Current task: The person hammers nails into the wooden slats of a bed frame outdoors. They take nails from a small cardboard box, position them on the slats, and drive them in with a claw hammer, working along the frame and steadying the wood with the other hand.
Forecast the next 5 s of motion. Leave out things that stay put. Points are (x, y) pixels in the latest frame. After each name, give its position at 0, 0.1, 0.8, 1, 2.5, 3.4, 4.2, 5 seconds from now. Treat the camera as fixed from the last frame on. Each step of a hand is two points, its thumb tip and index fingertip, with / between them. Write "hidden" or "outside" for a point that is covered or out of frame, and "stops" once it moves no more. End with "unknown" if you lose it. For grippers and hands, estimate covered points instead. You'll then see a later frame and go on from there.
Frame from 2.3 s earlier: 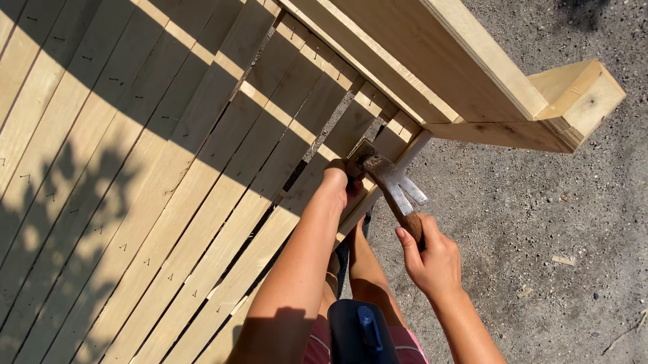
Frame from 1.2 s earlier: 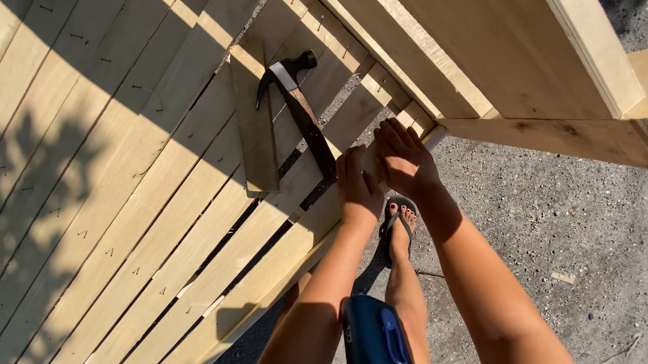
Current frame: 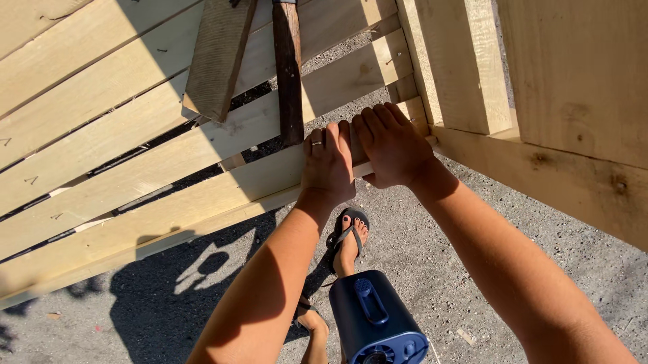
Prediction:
claw hammer: (288, 56) (288, 56) (288, 56) (288, 56) (423, 114) (421, 116) (450, 156) (429, 154)
long wooden slat: (208, 205) (202, 207) (202, 207) (201, 208) (212, 196) (213, 198) (219, 197) (222, 194)
left hand: (344, 165)/(337, 125) (344, 170)/(338, 126) (351, 169)/(344, 135) (350, 170)/(342, 134) (361, 155)/(357, 109) (408, 156)/(395, 103) (399, 157)/(391, 102) (403, 150)/(393, 108)
right hand: (365, 166)/(359, 125) (364, 165)/(358, 121) (363, 169)/(354, 121) (364, 170)/(355, 123) (418, 119)/(426, 121) (430, 132)/(439, 135) (439, 183)/(455, 183) (435, 187)/(449, 172)

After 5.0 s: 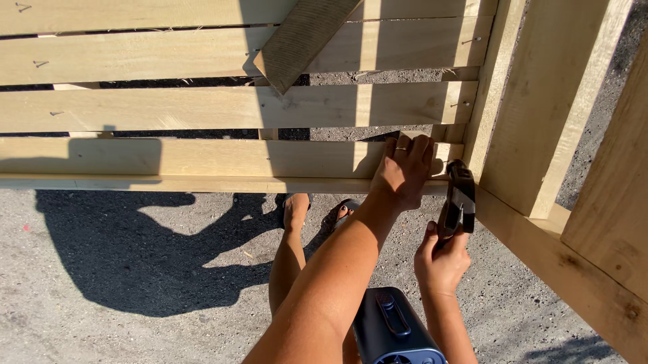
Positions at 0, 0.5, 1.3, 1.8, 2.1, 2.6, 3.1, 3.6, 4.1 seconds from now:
claw hammer: (453, 210) (477, 229) (473, 225) (445, 212) (427, 187) outside stops
long wooden slat: (233, 158) (231, 161) (225, 161) (207, 166) stops
long wooden slat: (233, 107) (233, 107) (233, 107) (233, 107) (233, 107) (205, 116) (253, 119) (267, 121) (221, 106)
left hand: (416, 184)/(425, 146) (409, 188)/(424, 141) (410, 188)/(421, 140) (419, 198)/(418, 133) (355, 139)/(362, 104) (325, 128)/(335, 97) (371, 117)/(369, 96) (369, 116)/(365, 93) (372, 118)/(369, 89)
right hand: (434, 230)/(449, 222) (449, 236)/(454, 238) (440, 219)/(445, 224) (426, 213)/(429, 225) (408, 193)/(416, 190) (407, 77)/(416, 53) (383, 121)/(409, 93) (379, 115)/(404, 93) (389, 102)/(407, 92)

